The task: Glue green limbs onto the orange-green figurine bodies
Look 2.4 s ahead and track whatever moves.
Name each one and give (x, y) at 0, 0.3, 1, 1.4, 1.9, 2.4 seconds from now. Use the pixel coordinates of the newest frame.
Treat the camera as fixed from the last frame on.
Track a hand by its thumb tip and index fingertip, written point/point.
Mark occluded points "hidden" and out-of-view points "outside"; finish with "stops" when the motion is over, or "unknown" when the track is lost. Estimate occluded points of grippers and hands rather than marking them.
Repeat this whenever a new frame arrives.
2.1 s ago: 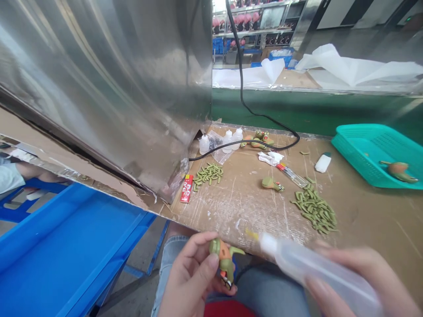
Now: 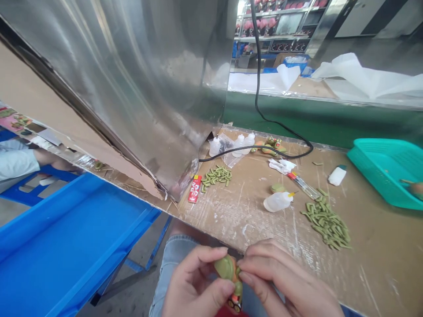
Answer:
orange-green figurine: (229, 276) (252, 272) (290, 264) (306, 261) outside outside
orange-green figurine: (278, 188) (278, 188) (278, 188) (278, 188) (281, 187) (269, 263)

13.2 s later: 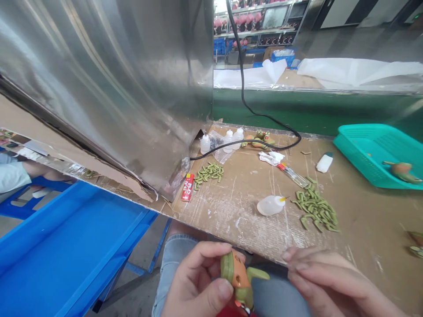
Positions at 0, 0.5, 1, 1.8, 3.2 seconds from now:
orange-green figurine: (237, 277) (205, 255) (178, 248) (187, 247) (214, 275)
small green limb: hidden hidden hidden (198, 188) (221, 268)
left hand: (230, 286)/(227, 250) (197, 251)/(199, 231) (174, 244)/(173, 229) (184, 240)/(184, 228) (216, 279)/(210, 251)

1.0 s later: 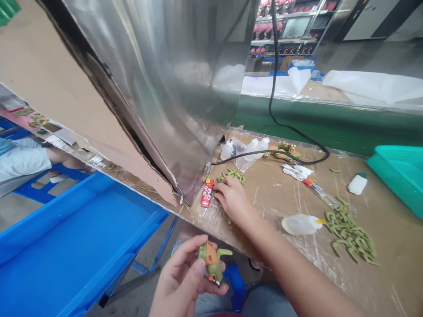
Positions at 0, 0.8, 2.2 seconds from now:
orange-green figurine: (212, 261) (220, 261) (259, 300)
small green limb: hidden (219, 194) (264, 291)
left hand: (208, 256)/(204, 238) (217, 252)/(214, 238) (262, 305)/(250, 270)
right hand: (215, 191)/(215, 190) (220, 197)/(221, 198) (275, 296)/(266, 300)

